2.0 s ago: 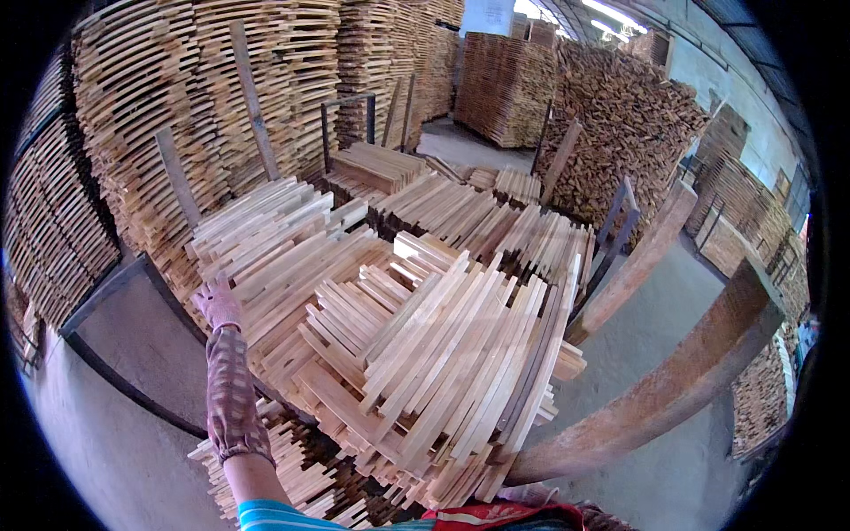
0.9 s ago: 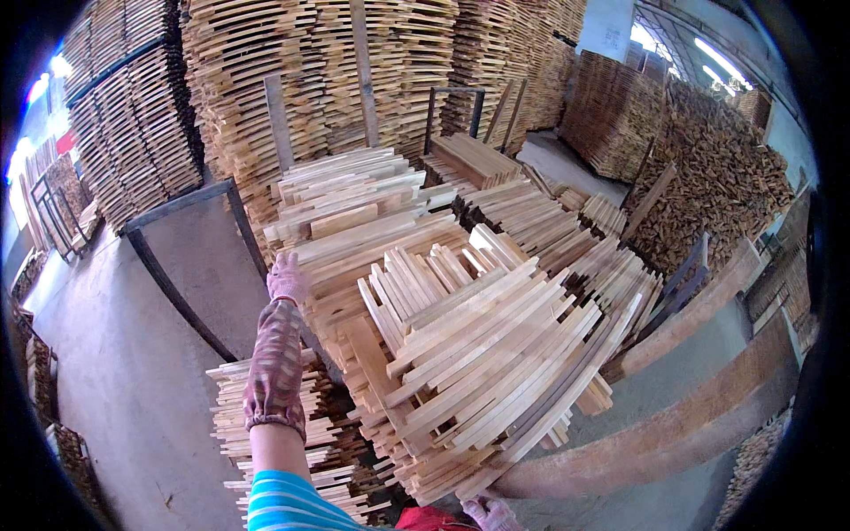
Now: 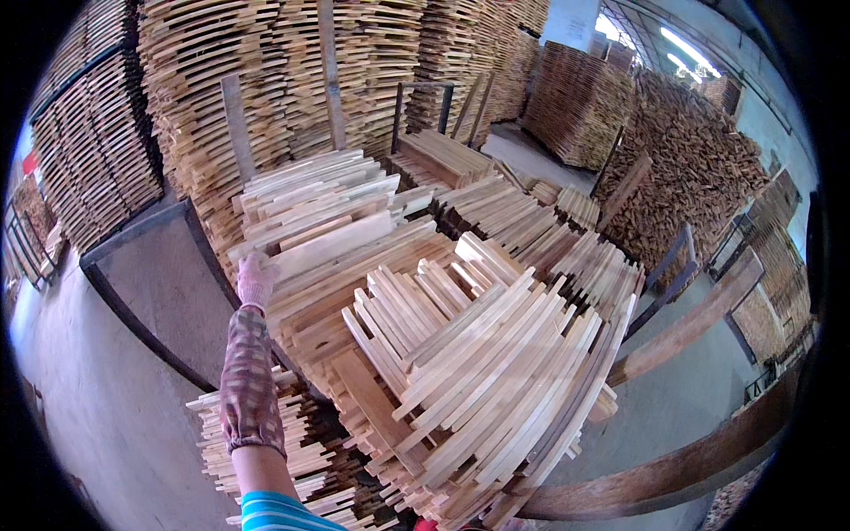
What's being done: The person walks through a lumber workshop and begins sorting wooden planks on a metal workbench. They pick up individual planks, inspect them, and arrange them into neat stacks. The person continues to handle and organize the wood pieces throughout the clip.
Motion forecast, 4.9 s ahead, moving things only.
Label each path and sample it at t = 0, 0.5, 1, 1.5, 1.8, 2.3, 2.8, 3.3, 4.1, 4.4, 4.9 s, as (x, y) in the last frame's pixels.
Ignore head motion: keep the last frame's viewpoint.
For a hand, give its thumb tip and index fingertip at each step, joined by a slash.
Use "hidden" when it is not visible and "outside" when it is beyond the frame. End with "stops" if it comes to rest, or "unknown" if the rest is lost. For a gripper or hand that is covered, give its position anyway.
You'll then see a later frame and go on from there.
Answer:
left hand: (275, 270)/(262, 256) (277, 265)/(261, 246) (242, 321)/(217, 310) (392, 522)/(392, 522) outside (609, 480)/(607, 477) outside outside unknown
right hand: (477, 494)/(480, 495) (477, 499)/(481, 499) (467, 528)/(466, 521) outside outside outside unknown

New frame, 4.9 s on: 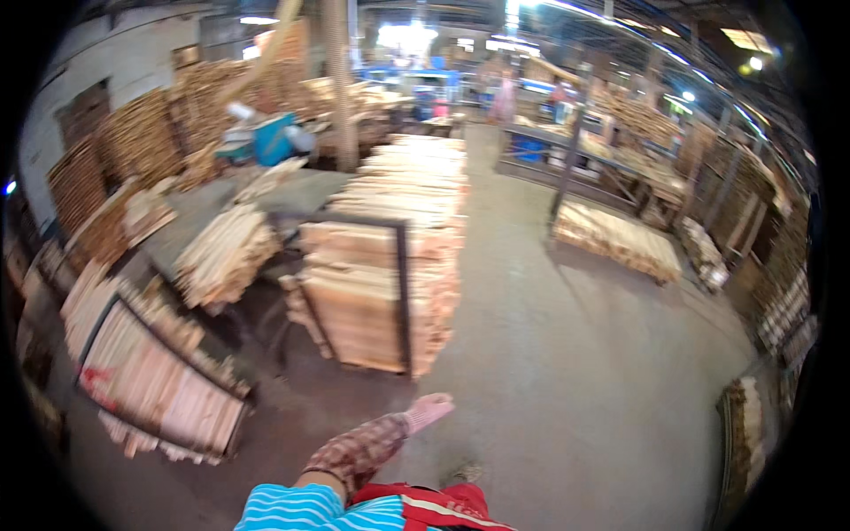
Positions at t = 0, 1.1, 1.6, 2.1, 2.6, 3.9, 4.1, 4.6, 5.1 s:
left hand: (450, 412)/(448, 415) (482, 250)/(483, 253) (475, 241)/(474, 242) (485, 185)/(485, 186) (493, 185)/(492, 186) (534, 147)/(534, 148) (545, 140)/(544, 142) (563, 137)/(561, 140) (576, 124)/(577, 128)
right hand: (494, 508)/(488, 513) (548, 322)/(547, 331) (541, 238)/(543, 247) (536, 220)/(534, 225) (540, 189)/(540, 193) (572, 143)/(571, 146) (580, 141)/(582, 144) (582, 142)/(586, 143) (584, 125)/(589, 122)

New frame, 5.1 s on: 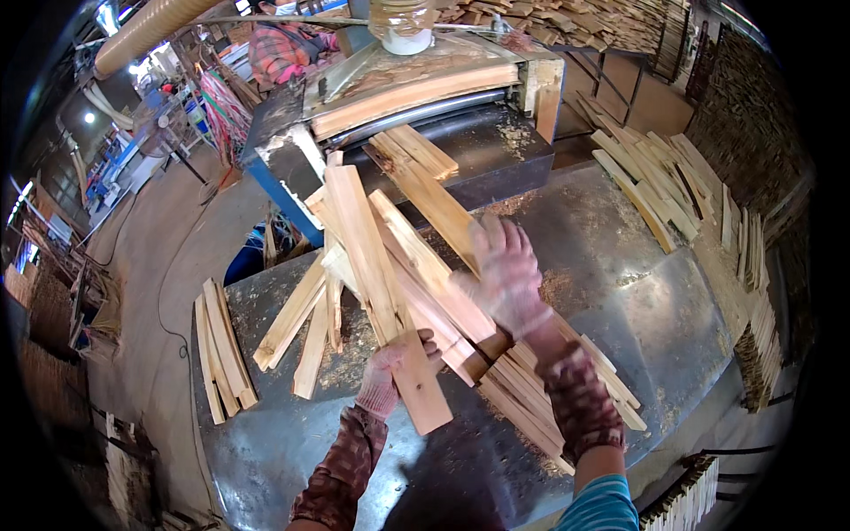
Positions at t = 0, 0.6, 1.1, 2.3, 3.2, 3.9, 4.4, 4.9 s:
pale plank with small knots: (379, 285) (387, 439) (417, 459) (417, 459) (417, 459) (417, 459) (391, 440) (390, 435)
tan plank with dark patches: (425, 199) (364, 377) (229, 360) (240, 342) stops
golden wooden plank: (292, 312) (292, 312) (292, 312) (308, 295) (270, 364) (284, 362) (498, 400) (627, 295)
left hand: (404, 349)/(425, 336) (382, 478)/(386, 469) (242, 374)/(242, 373) (290, 344)/(263, 321) (292, 402)/(309, 394) (352, 447)/(349, 425) (402, 476)/(376, 457) (436, 486)/(398, 471)
right hand: (460, 270)/(480, 224) (396, 467)/(419, 427) (352, 358)/(362, 343) (398, 340)/(401, 306) (339, 422)/(341, 417) (341, 476)/(346, 440) (494, 491)/(467, 456) (638, 388)/(635, 381)

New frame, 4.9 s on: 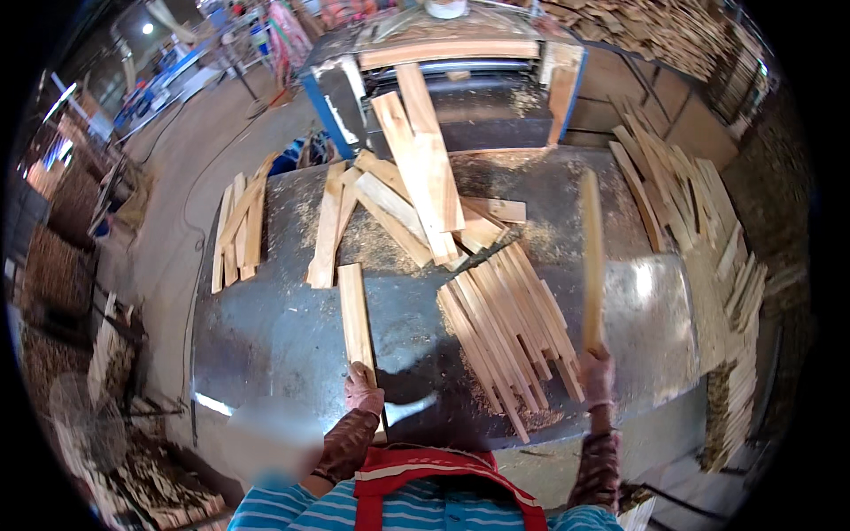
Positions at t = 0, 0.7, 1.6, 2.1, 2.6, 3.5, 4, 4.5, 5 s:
golden wooden plank: (591, 259) (638, 318) stops
pinkish knotted plank: (405, 166) (408, 156) (325, 332) (289, 296) (289, 296) (289, 296) (289, 296) (289, 296) hidden
pale wooden plank: (428, 146) (436, 143) (383, 274) (324, 300) (275, 334) (276, 357) stops
pinkish wooden plank: hidden (454, 100) (454, 100) (454, 100) (435, 122) (387, 317) (304, 299) stops
yellowish wooden plank: hidden hidden (378, 109) (378, 109) (378, 109) (341, 155) (323, 249) (320, 255) (313, 309)
plank with dark rough end: hidden hidden hidden hidden (399, 90) (399, 90) (399, 90) (400, 208) (281, 324)
left hand: (378, 392)/(351, 366) (438, 221)/(423, 217) (377, 336)/(368, 321) (331, 316)/(330, 303) (280, 361)/(263, 356) (366, 209)/(374, 209) (345, 334)/(342, 315) (352, 347)/(344, 329) (308, 347)/(316, 341)
right hand: (584, 354)/(584, 348) (455, 220)/(465, 212) (401, 341)/(382, 350) (372, 312)/(376, 302) (469, 176)/(484, 153) (417, 413)/(443, 387) (467, 175)/(483, 147) (444, 286)/(442, 287) (355, 402)/(364, 397)

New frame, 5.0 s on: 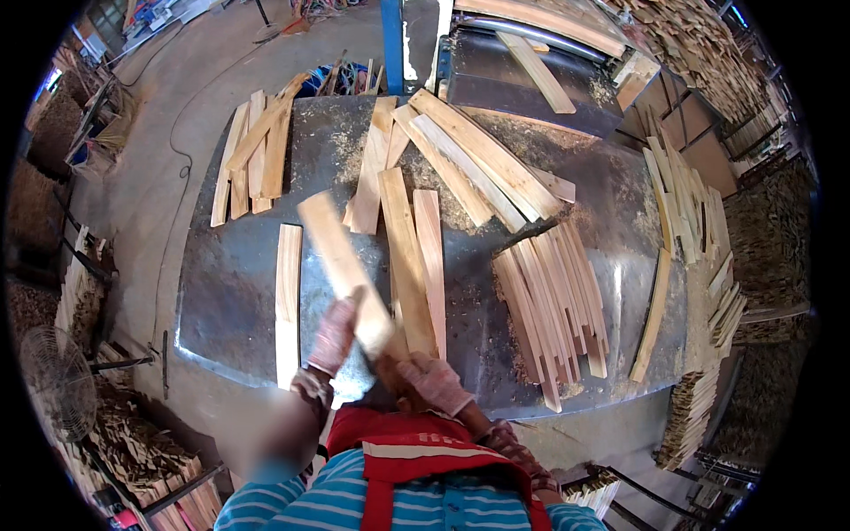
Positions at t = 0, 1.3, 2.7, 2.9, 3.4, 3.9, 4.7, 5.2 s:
yellowish wooden plank: (406, 259) (427, 189) (577, 258) (596, 240) (581, 244) (497, 266) (455, 257) (425, 232)
plank with dark rough end: (345, 272) (260, 135) stops
light tan plank: (396, 143) (385, 159) (388, 254) (409, 263) (388, 257) (403, 249) (430, 235) (403, 207)
light grained plank: (373, 162) (367, 156) (400, 251) (416, 264) (402, 267) (396, 273) (347, 261) (284, 130)
left hand: (355, 299)/(361, 292) (363, 226)/(336, 194) (407, 310)/(415, 303) (456, 353)/(410, 322) (405, 331)/(399, 324) (406, 341)/(397, 333) (333, 329)/(333, 325) (410, 252)/(406, 236)
right hand: (404, 366)/(409, 360) (457, 265)/(434, 267) (541, 315)/(502, 329) (555, 307)/(554, 303) (549, 308)/(548, 301) (497, 328)/(506, 318) (452, 334)/(482, 301) (426, 332)/(462, 295)

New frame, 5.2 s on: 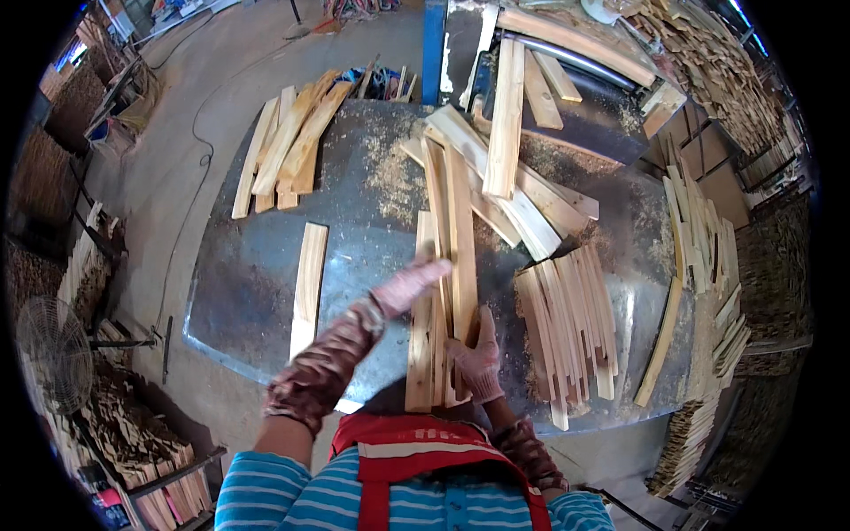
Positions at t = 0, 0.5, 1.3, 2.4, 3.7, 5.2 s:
yellowish wooden plank: (462, 246) (463, 280) (447, 308) (444, 321) stops
light tan plank: (438, 219) (418, 257) (405, 319) (404, 301) hidden hidden
pair of planed planks: (549, 84) (549, 84) (549, 84) (587, 111) (497, 167) (386, 279)
smooth planed plank: hidden hidden hidden (587, 89) (587, 115) (467, 213)
left hand: (445, 263)/(437, 247) (419, 259)/(433, 259) (410, 338)/(418, 334) (412, 255)/(401, 245) (423, 274)/(426, 254) (369, 338)/(370, 334)
right hand: (449, 342)/(487, 310) (441, 357)/(475, 330) (436, 363)/(450, 333) (581, 176)/(564, 173) (603, 164)/(622, 155) (490, 286)/(486, 283)

